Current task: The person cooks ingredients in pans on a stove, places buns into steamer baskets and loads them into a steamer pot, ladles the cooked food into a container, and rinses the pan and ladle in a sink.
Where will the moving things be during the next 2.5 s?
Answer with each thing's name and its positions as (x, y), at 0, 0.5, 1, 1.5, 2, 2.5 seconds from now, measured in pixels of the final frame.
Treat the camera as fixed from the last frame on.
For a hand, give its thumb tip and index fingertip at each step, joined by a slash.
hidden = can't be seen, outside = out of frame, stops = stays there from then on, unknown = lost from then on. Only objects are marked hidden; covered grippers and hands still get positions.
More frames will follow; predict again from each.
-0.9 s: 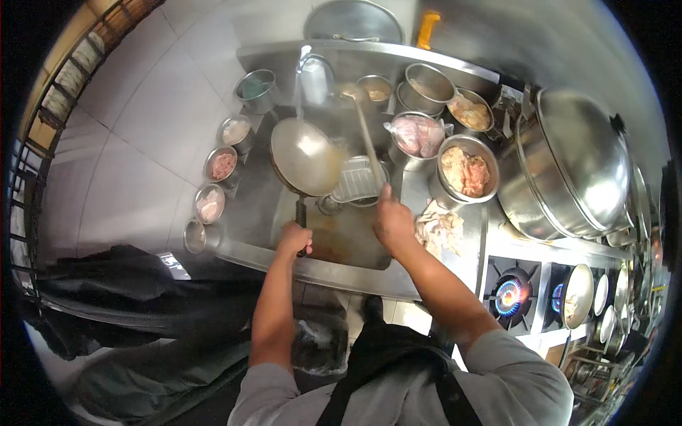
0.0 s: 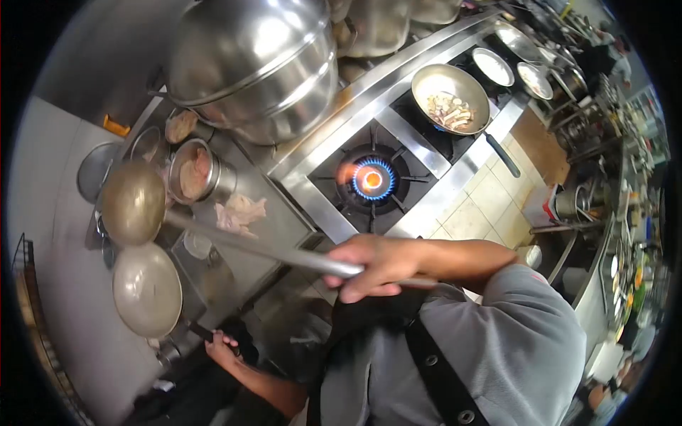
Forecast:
empty metal frying pan with black handle: (147, 290) (329, 191) (393, 173) (387, 166) (404, 156) (404, 156)
long-handled metal ladle: (213, 232) (508, 107) (587, 161) (581, 143) (545, 125) (511, 113)
left hand: (219, 329)/(216, 329) (392, 299)/(387, 298) (428, 248)/(425, 249) (422, 245)/(417, 250) (508, 148)/(511, 153) (507, 159)/(507, 166)
right hand: (349, 298)/(341, 281) (558, 223)/(556, 208) (593, 251)/(591, 242) (591, 200)/(586, 196) (574, 145)/(568, 139) (531, 144)/(527, 138)

